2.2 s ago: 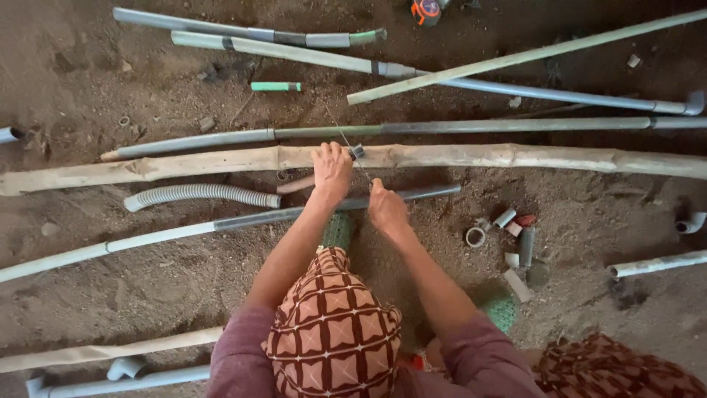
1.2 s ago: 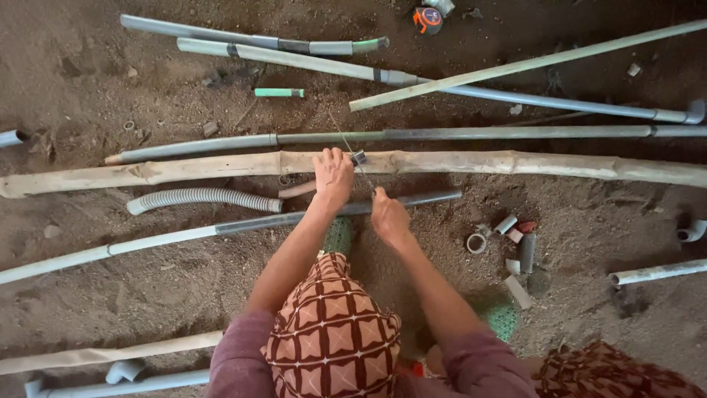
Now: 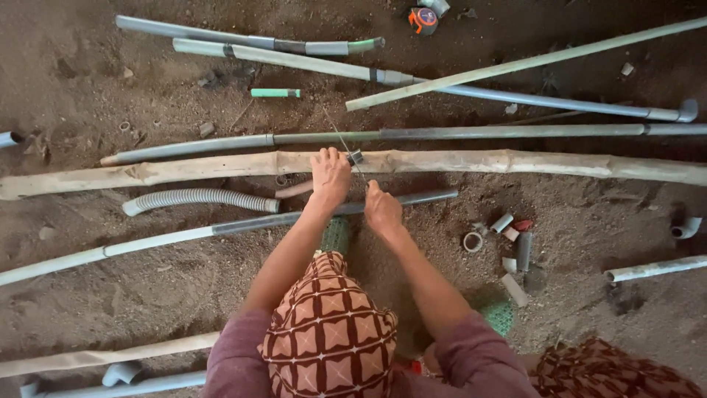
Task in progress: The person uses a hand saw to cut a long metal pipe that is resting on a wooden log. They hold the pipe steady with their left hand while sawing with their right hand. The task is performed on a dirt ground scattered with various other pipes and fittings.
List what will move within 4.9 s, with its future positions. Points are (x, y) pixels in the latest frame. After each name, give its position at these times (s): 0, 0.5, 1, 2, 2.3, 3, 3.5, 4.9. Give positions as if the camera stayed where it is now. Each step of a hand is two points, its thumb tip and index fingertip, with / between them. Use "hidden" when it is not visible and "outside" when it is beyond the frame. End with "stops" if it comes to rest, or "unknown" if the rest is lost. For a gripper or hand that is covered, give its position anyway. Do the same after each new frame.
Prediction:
right hand: (371, 194)/(373, 180) (374, 197)/(378, 192) (373, 195)/(377, 187) (375, 198)/(378, 200) (378, 197)/(382, 197) (374, 191)/(379, 181) (375, 201)/(377, 193) (372, 188)/(376, 185)

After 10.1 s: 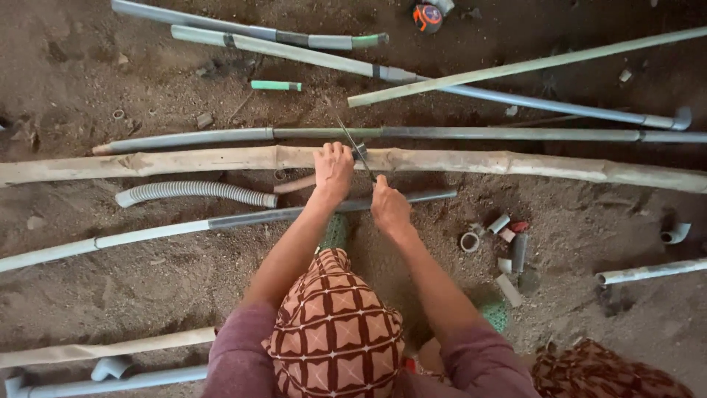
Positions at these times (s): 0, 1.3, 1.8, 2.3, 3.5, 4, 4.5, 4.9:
right hand: (376, 187)/(381, 178) (377, 201)/(381, 189) (379, 199)/(383, 195) (377, 195)/(379, 185) stops

